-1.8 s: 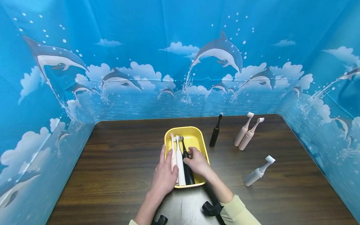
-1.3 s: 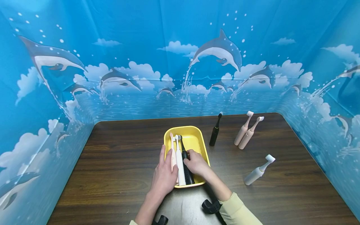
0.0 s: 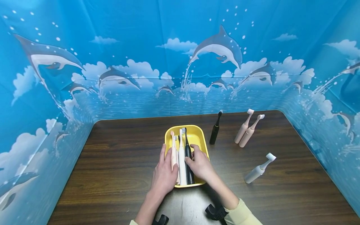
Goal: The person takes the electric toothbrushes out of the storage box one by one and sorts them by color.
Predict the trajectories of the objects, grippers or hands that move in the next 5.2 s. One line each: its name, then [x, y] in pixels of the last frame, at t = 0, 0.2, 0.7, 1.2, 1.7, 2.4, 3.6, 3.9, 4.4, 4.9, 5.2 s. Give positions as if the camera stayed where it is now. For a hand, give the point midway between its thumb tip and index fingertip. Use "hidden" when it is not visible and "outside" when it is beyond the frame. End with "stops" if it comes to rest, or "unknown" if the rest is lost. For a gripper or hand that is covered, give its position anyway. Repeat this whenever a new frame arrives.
black electric toothbrush with white bristles: [189, 162] [189, 160] [190, 158] [198, 149] [222, 136] [221, 135] stops
right hand: [184, 152] [185, 150] [186, 151] [196, 141] [221, 133] [217, 134] [217, 133] [218, 133] [197, 138] [183, 142] [178, 145]

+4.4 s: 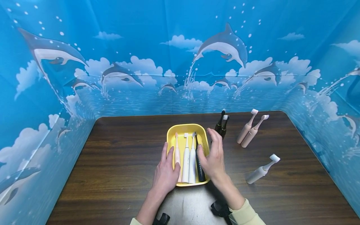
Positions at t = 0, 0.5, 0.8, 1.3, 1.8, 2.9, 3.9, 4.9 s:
white electric toothbrush with gold ring: [186, 162] [186, 162] [186, 162] [184, 165] [186, 168] [183, 160] [201, 156] [228, 151]
right hand: [200, 137] [185, 141] [181, 144] [179, 146] [173, 151] [176, 151] [196, 145] [225, 143]

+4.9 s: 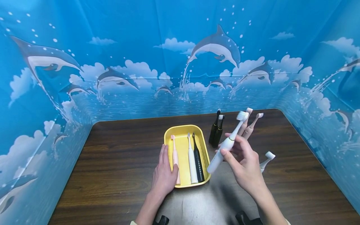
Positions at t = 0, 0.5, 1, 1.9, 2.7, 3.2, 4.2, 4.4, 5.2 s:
white electric toothbrush with gold ring: [223, 150] [235, 161] [259, 179] [265, 179] [261, 178] stops
black electric toothbrush with gray bristles: [198, 162] [198, 162] [198, 162] [198, 162] [198, 162] [198, 162] [198, 162] [200, 170] [187, 155]
right hand: [220, 143] [230, 154] [256, 173] [264, 174] [260, 174] [273, 177] [187, 141] [186, 141] [182, 152]

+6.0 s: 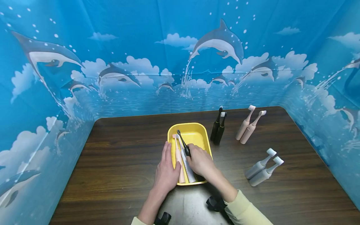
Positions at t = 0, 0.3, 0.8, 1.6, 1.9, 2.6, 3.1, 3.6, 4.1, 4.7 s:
black electric toothbrush with gray bristles: [188, 153] [190, 153] [192, 152] [200, 156] [204, 154] [211, 146] [219, 142] [219, 140] [221, 135] [223, 131]
right hand: [183, 153] [184, 151] [185, 150] [191, 144] [195, 142] [204, 134] [212, 131] [214, 129] [218, 125] [220, 125]

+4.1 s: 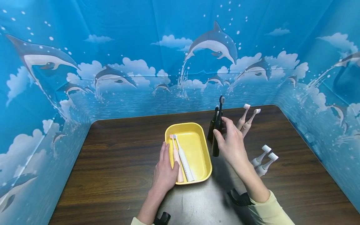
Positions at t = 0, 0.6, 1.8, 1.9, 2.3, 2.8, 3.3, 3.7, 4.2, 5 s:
right hand: [214, 124] [216, 124] [218, 130] [217, 130] [217, 131] [218, 129] [199, 135] [182, 143] [177, 156] [180, 148]

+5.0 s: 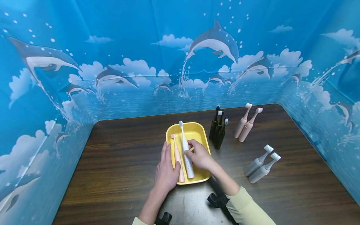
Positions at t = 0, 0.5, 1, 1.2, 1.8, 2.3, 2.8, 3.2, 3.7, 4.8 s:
white electric toothbrush with pale blue bristles: [187, 156] [195, 147] [199, 151] [202, 152] [210, 155] [214, 160] [220, 161] [227, 165] [238, 169] [268, 180]
right hand: [181, 148] [191, 141] [195, 144] [199, 145] [207, 150] [212, 155] [218, 158] [223, 162] [236, 169] [267, 178]

